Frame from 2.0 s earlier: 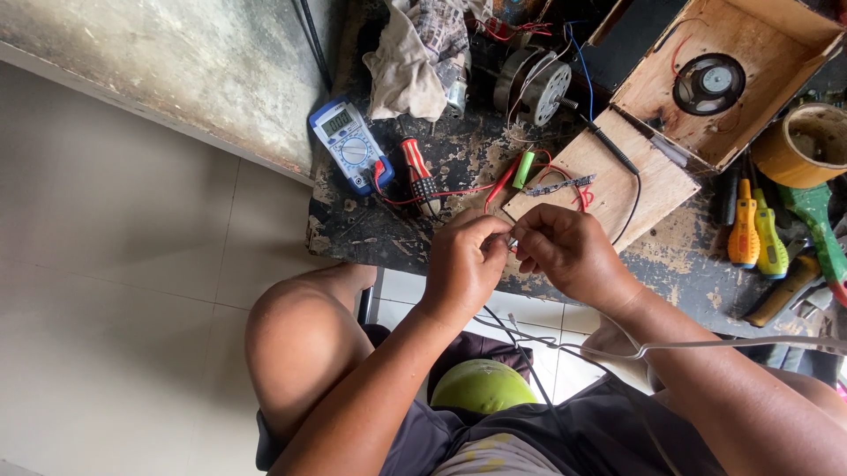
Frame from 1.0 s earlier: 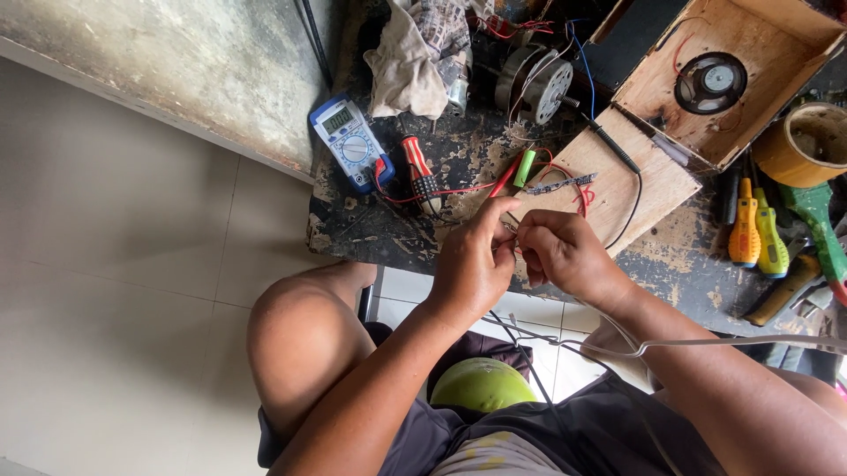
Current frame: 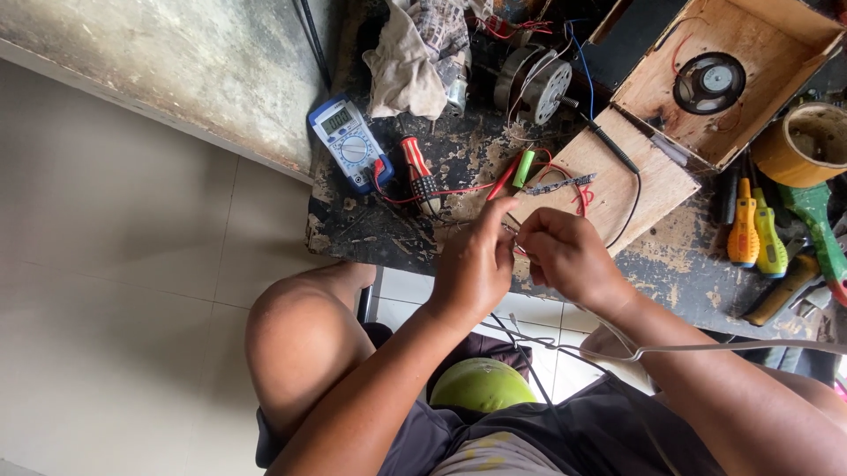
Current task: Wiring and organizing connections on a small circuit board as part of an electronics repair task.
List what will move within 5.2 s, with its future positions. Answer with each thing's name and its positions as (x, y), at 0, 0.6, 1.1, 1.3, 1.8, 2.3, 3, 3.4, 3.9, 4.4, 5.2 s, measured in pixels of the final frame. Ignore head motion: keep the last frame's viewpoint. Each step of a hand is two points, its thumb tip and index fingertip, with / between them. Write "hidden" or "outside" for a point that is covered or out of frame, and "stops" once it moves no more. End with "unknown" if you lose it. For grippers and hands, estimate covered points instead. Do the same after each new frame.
small green circuit board with display and attached wires: hidden hidden (510, 236) (503, 238) (492, 239) (507, 237) (535, 240) (521, 227) (463, 190) stops
left hand: (501, 247)/(514, 202) (506, 247)/(514, 199) (491, 234)/(503, 199) (485, 222)/(490, 191) (473, 206)/(473, 178) (474, 205)/(476, 182) (531, 237)/(520, 213) (534, 248)/(529, 201) (469, 191)/(454, 171) (471, 180)/(444, 174) (478, 184)/(456, 183)
right hand: (528, 242)/(522, 252) (520, 243)/(525, 245) (531, 218)/(529, 220) (522, 242)/(511, 220) (514, 235)/(509, 229) (532, 227)/(525, 225) (536, 207)/(542, 209) (529, 198)/(532, 197) (567, 196)/(562, 183) (504, 244)/(502, 222) (527, 218)/(521, 217)

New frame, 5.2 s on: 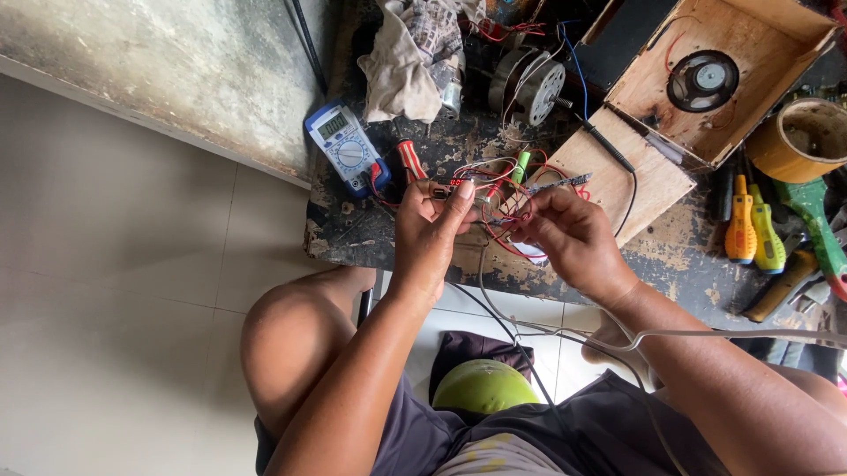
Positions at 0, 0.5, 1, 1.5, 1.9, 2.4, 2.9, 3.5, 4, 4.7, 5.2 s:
small green circuit board with display and attached wires: (453, 190) (458, 192) (461, 192) (477, 199) (493, 202) (502, 212) (509, 231) (497, 216) (486, 216) (486, 209) (484, 202)
left hand: (473, 186)/(451, 185) (479, 189)/(451, 185) (482, 189)/(457, 186) (499, 210)/(460, 189) (520, 232)/(478, 185) (481, 190)/(475, 202) (497, 222)/(511, 212) (479, 200)/(512, 189) (492, 227)/(476, 198) (491, 220)/(483, 193) (487, 210)/(478, 193)
right hand: (523, 219)/(517, 218) (541, 210)/(536, 202) (529, 230)/(514, 221) (511, 232)/(511, 224) (517, 227)/(518, 219) (535, 218)/(527, 211) (543, 225)/(532, 217) (541, 223)/(529, 215) (530, 223)/(524, 219) (546, 204)/(543, 209) (542, 207)/(541, 204)

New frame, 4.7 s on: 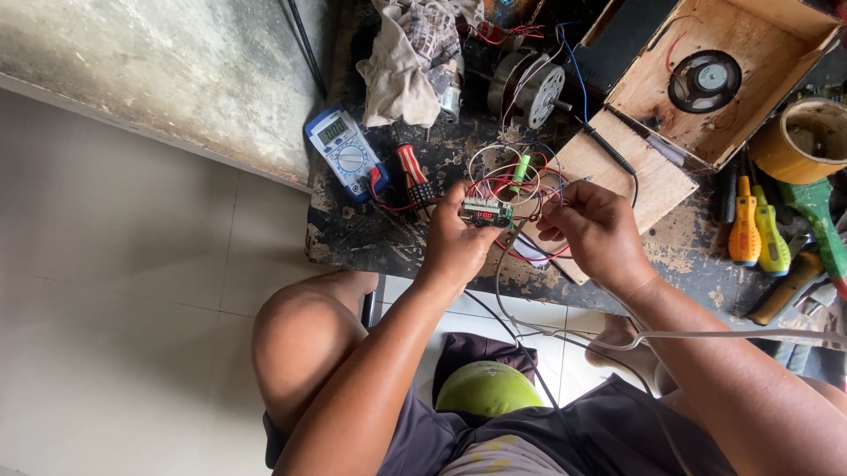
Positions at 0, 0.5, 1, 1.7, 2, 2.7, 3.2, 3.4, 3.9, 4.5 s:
small green circuit board with display and attached wires: (486, 213) (484, 206) (485, 184) (494, 175) stops
left hand: (491, 224)/(483, 197) (488, 214)/(478, 197) (494, 192)/(495, 198) (514, 220)/(514, 192) (511, 221)/(513, 202) (522, 221)/(520, 206) (516, 214)/(514, 209) (515, 215)/(514, 211) (513, 215)/(514, 209) (512, 234)/(511, 198)
right hand: (546, 208)/(544, 212) (542, 211)/(541, 208) (531, 220)/(534, 212) (519, 220)/(519, 218) (530, 215)/(524, 217) (520, 231)/(520, 227) (518, 229)/(528, 222) (518, 227)/(526, 227) (516, 225)/(521, 227) (527, 219)/(528, 220)

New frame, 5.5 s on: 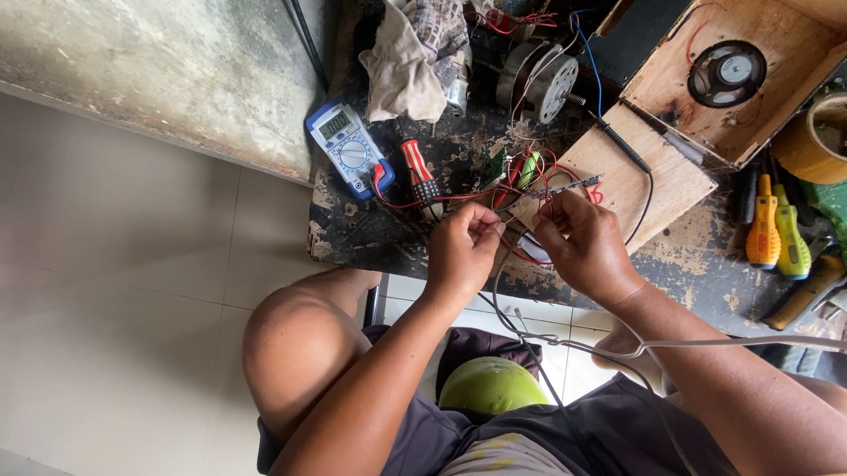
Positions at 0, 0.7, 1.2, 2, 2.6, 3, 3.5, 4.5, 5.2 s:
left hand: (498, 227)/(496, 224) (510, 215)/(513, 212) (516, 217)/(516, 214) (519, 226)/(519, 217) (520, 220)/(520, 215) (517, 224)/(520, 222) (516, 225)/(517, 220) (509, 228)/(515, 230) (509, 242)/(509, 210)
right hand: (542, 222)/(544, 225) (524, 230)/(528, 227) (531, 224)/(531, 227) (533, 223)/(533, 226) (530, 222)/(532, 226) (529, 222)/(532, 224) (530, 221)/(535, 224) (526, 225)/(533, 227) (552, 216)/(554, 196)

